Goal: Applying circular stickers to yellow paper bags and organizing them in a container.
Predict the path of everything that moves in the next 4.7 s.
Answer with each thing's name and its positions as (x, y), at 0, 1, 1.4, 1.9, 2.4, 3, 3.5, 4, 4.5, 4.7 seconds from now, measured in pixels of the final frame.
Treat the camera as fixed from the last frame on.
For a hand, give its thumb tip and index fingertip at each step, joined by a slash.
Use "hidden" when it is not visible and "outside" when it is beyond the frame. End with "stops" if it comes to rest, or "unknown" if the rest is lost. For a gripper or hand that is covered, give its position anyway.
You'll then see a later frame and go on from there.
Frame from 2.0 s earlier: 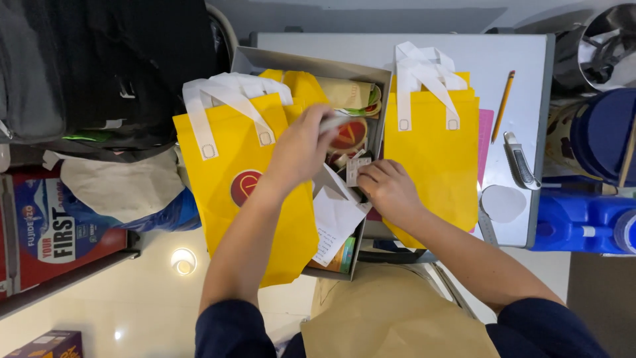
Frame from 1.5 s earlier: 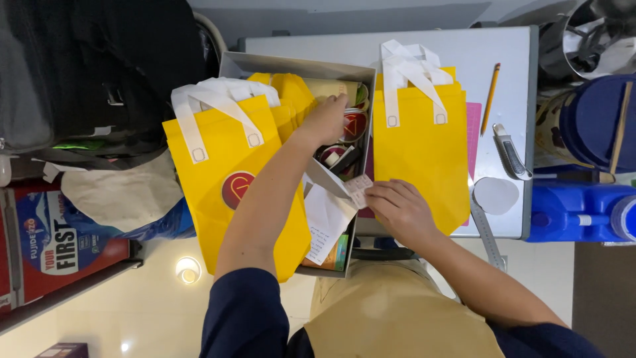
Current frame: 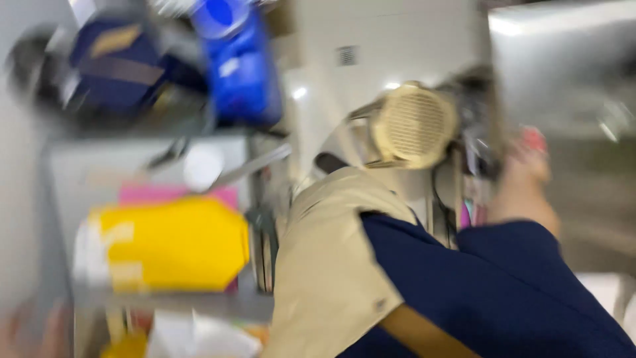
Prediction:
bunch of white papers: (199, 336) (210, 157) (217, 155) (213, 154) (191, 94) (103, 71) (108, 75) (129, 72) stops
left hand: (80, 256)/(55, 241) (242, 197)/(228, 177) (223, 228)/(201, 206) (213, 230)/(185, 214) (215, 229)/(185, 212) (212, 228)/(184, 212) (215, 226)/(186, 209) stops
right hand: (543, 153)/(539, 133) (390, 124)/(383, 108) (232, 177)/(226, 151) (201, 138)/(205, 124) (190, 55)/(184, 39) (141, 53)/(144, 51) (142, 65)/(158, 67) (155, 50)/(189, 51) (191, 94)/(180, 73) (188, 95)/(172, 72)

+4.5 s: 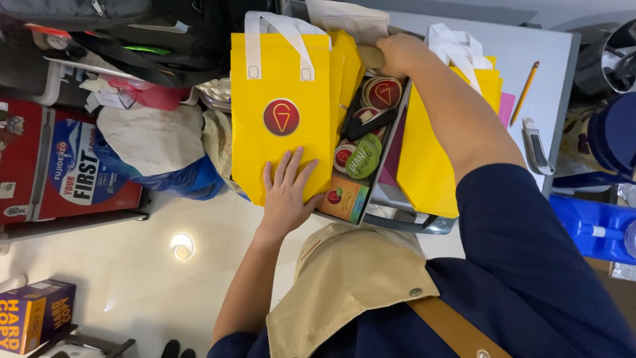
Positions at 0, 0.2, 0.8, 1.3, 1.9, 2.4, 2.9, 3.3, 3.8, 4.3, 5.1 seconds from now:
tan paper envelope: (372, 57) (373, 58) (371, 57) (375, 58) (374, 57) (369, 53) (369, 45) (375, 43) (368, 46) (380, 25) (340, 25)
right hand: (377, 76)/(381, 53) (376, 76)/(377, 48) (377, 73)/(372, 52) (394, 62)/(375, 53) (382, 75)/(375, 53) (388, 59)/(387, 64) (398, 43)/(386, 40) (417, 47)/(400, 31) (387, 58)/(378, 38) (423, 32)/(417, 30) (371, 21)/(358, 3)

